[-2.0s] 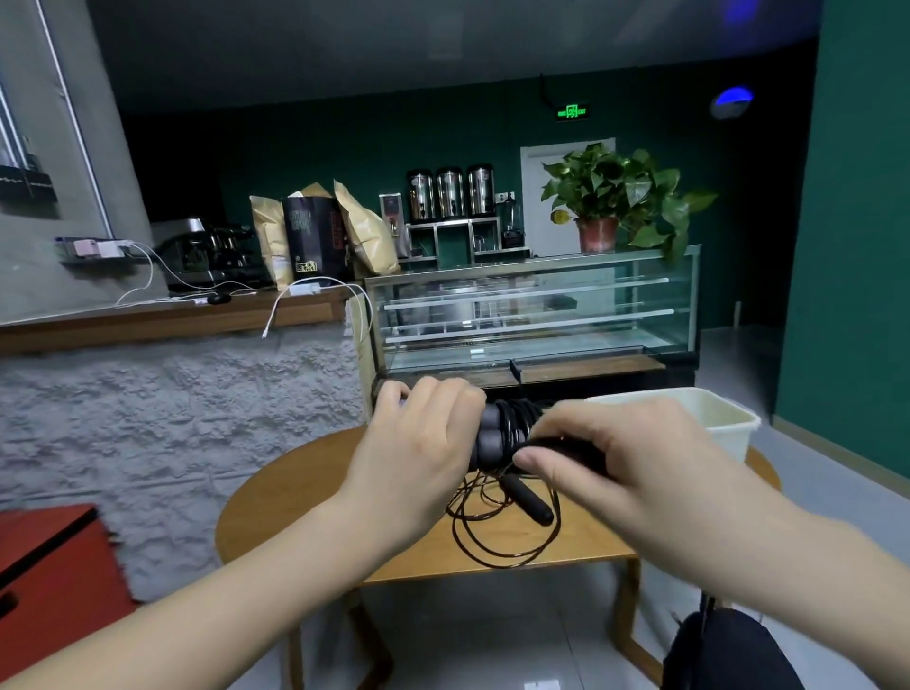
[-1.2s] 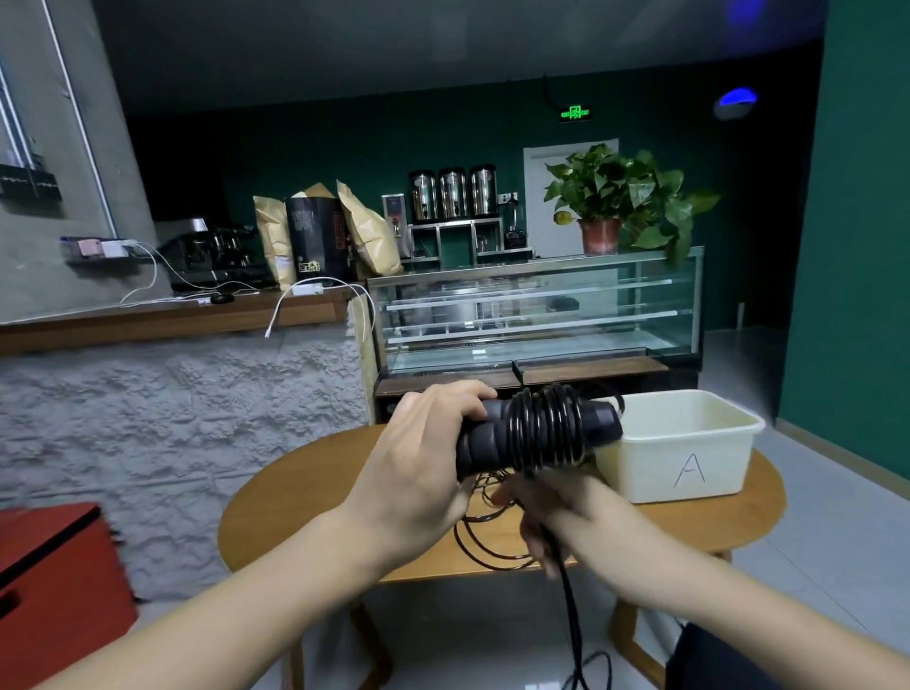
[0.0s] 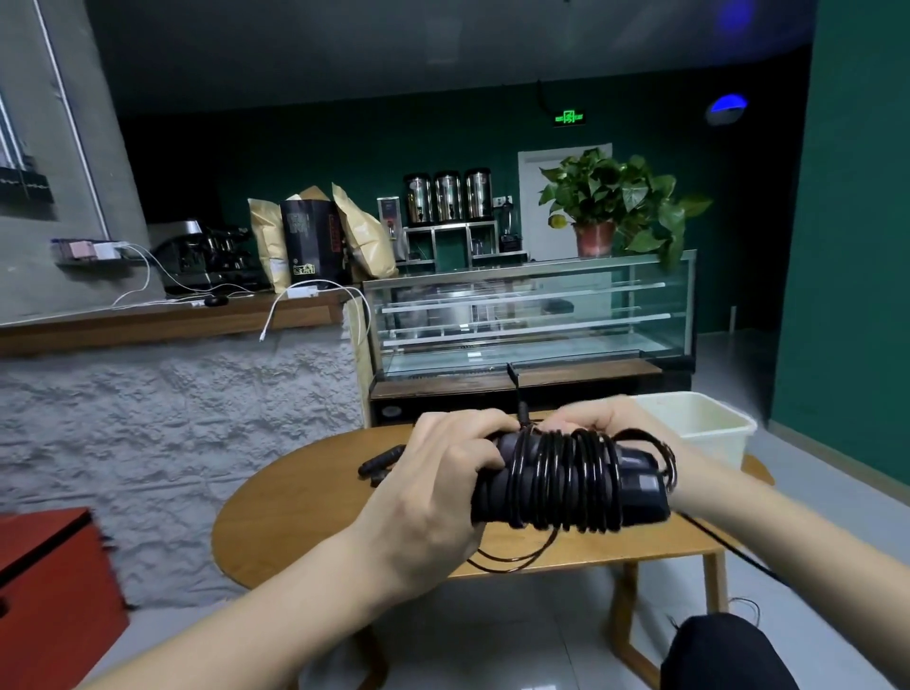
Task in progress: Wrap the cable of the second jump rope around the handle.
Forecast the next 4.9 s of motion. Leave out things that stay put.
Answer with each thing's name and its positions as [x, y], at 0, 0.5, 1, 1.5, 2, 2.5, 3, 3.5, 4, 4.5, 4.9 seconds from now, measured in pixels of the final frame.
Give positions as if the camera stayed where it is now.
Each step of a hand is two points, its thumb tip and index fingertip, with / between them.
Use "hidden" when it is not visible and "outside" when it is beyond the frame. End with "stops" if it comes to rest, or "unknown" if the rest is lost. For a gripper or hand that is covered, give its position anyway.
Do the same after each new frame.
black jump rope with foam handles: [555, 481] [526, 435] [559, 505] [533, 418] [531, 498] [540, 440] [499, 442] [504, 466] [514, 486] [518, 486] [523, 489]
left hand: [508, 465]/[505, 449] [477, 449]/[492, 410] [507, 480]/[506, 448] [479, 456]/[478, 394] [540, 512]/[524, 418] [568, 496]/[527, 417] [503, 448]/[513, 429] [495, 446]/[532, 478] [511, 463]/[561, 488] [506, 458]/[566, 498] [514, 466]/[567, 513]
right hand: [546, 460]/[528, 451] [481, 543]/[478, 545] [527, 425]/[522, 431] [482, 565]/[495, 558] [522, 491]/[512, 481] [536, 457]/[548, 461] [524, 485]/[534, 436] [533, 472]/[511, 446] [550, 448]/[557, 438] [570, 440]/[556, 425] [568, 443]/[549, 423]

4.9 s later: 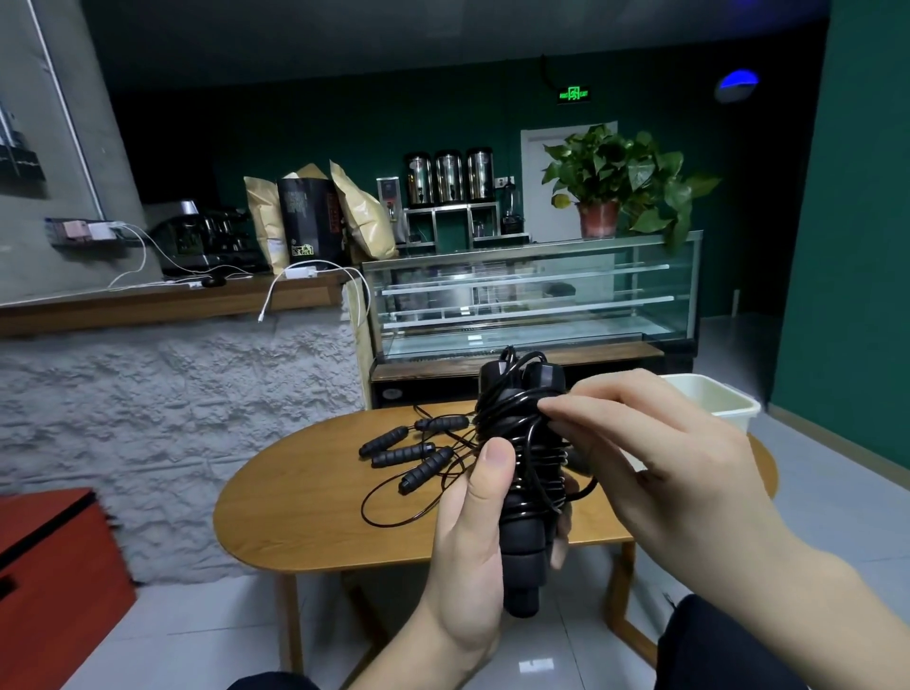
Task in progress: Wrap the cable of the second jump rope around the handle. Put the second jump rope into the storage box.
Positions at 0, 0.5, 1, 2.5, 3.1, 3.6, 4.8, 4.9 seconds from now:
black jump rope with foam handles: [526, 467] [518, 476] [529, 483] [528, 506] [506, 457] [588, 388] [696, 435] [696, 437]
left hand: [517, 443]/[570, 492] [509, 453]/[550, 500] [530, 456]/[566, 494] [540, 521]/[588, 518] [506, 457]/[548, 459] [585, 379]/[582, 388] [696, 445]/[692, 447] [700, 448]/[692, 450]
right hand: [573, 419]/[553, 400] [546, 430]/[551, 407] [567, 449]/[578, 438] [565, 437]/[572, 441] [541, 370]/[534, 381] [603, 378]/[600, 371] [706, 425]/[711, 424] [707, 426]/[711, 426]

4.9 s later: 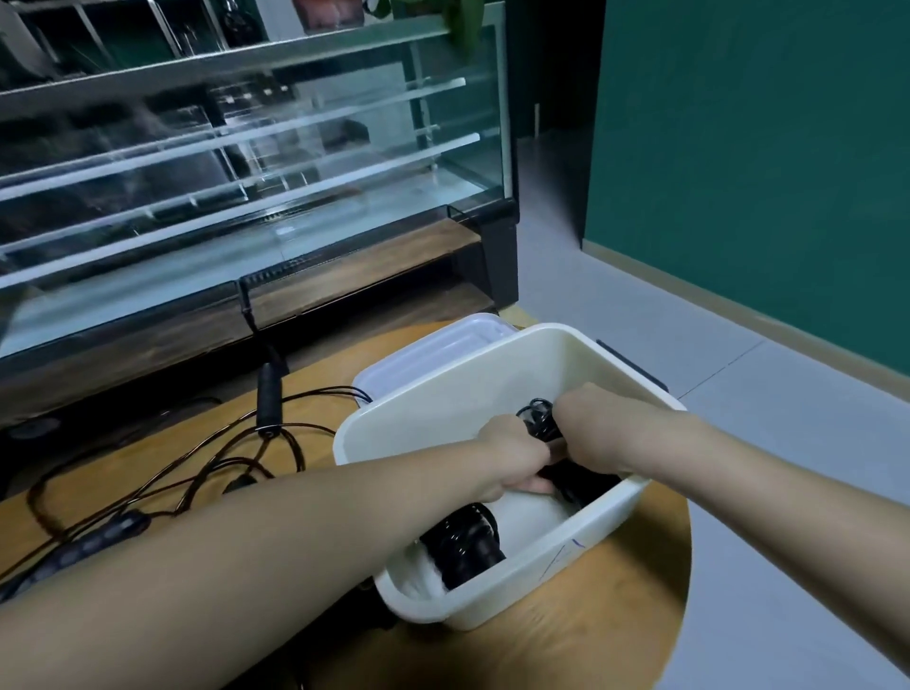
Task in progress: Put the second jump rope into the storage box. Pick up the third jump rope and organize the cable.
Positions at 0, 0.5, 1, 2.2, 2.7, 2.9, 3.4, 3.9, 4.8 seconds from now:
black jump rope with foam handles: [560, 455] [528, 465] stops
left hand: [566, 459]/[551, 452] [452, 415]/[419, 378] outside unknown
right hand: [577, 436]/[587, 445] [487, 415]/[491, 424] outside outside/[47, 597] outside outside unknown

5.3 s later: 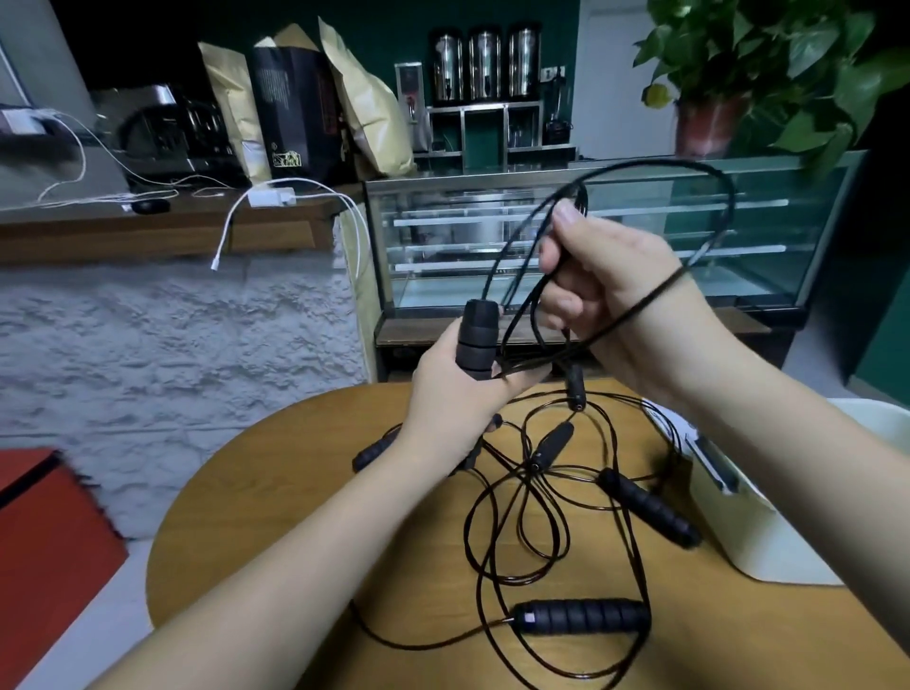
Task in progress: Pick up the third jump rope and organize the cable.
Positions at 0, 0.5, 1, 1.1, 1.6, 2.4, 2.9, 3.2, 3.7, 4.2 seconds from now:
black jump rope with foam handles: [498, 356] [436, 482] [465, 593] [477, 602] outside outside outside outside hidden hidden
left hand: [548, 364]/[512, 337] [442, 394]/[430, 422] [463, 529]/[455, 541] [475, 541]/[468, 555] outside outside outside outside unknown
right hand: [553, 213]/[545, 265] [559, 495]/[551, 523] [554, 620]/[541, 584] [558, 619]/[545, 581] outside outside unknown

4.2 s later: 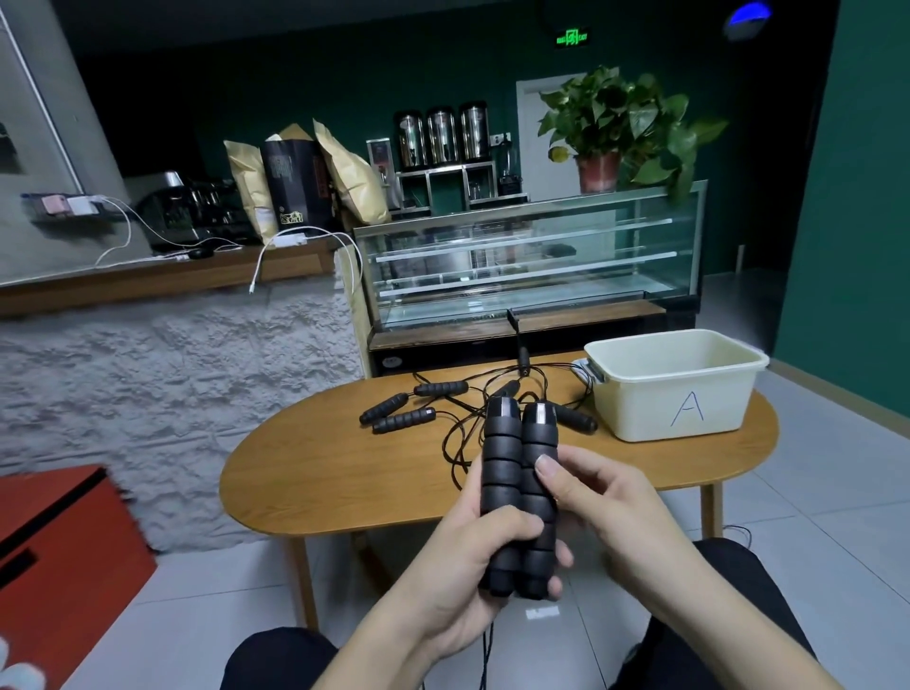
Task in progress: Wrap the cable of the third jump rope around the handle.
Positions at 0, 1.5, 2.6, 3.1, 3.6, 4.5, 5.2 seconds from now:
black jump rope with foam handles: [519, 495] [492, 381] [481, 357] [520, 413] [528, 427] [511, 387] [507, 385]
left hand: [551, 529]/[549, 444] [440, 401]/[462, 358] [390, 379]/[426, 331] [439, 399]/[484, 364] [474, 392]/[501, 370] [438, 407]/[476, 342] [427, 415]/[469, 363]
right hand: [536, 460]/[518, 459] [534, 375]/[552, 400] [505, 422]/[520, 461] [529, 366]/[529, 363] [519, 419]/[511, 429] [505, 438]/[574, 468] [529, 401]/[588, 438]

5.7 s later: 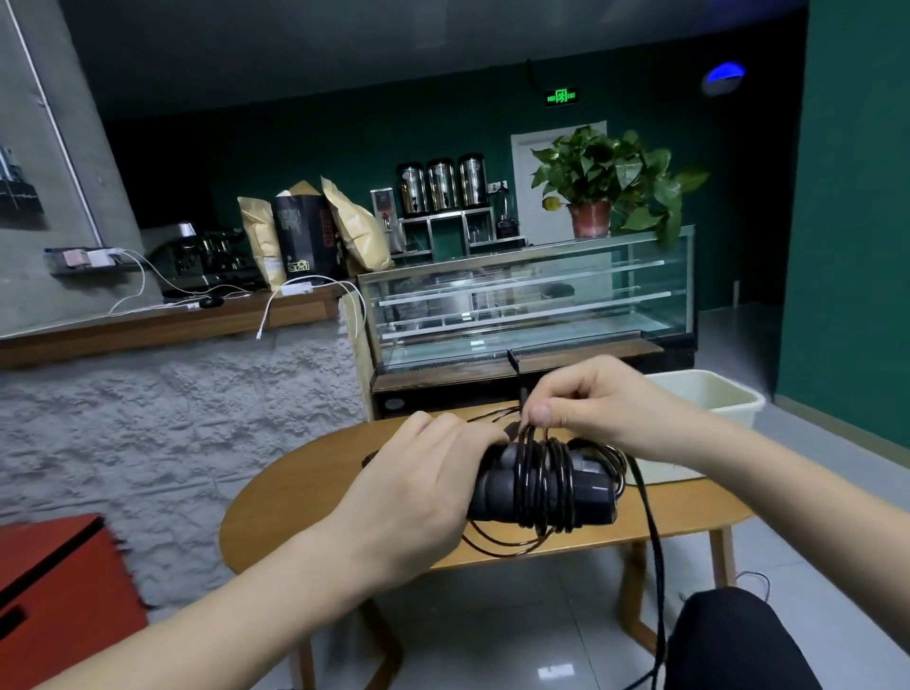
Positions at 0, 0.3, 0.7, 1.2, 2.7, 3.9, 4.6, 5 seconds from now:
black jump rope with foam handles: [537, 484] [518, 447] [489, 425] [530, 506] [552, 508] [546, 492] [535, 462] [534, 534]
left hand: [490, 453]/[504, 433] [468, 474]/[478, 422] [429, 457]/[447, 421] [475, 472]/[493, 453] [508, 475]/[501, 452] [503, 488]/[480, 443] [493, 483]/[494, 405] [532, 544]/[511, 458]
right hand: [517, 410]/[516, 427] [511, 473]/[509, 515] [494, 516]/[494, 534] [521, 430]/[506, 427] [520, 438]/[506, 451] [529, 457]/[527, 473] [490, 558]/[516, 572] [491, 500]/[507, 516]

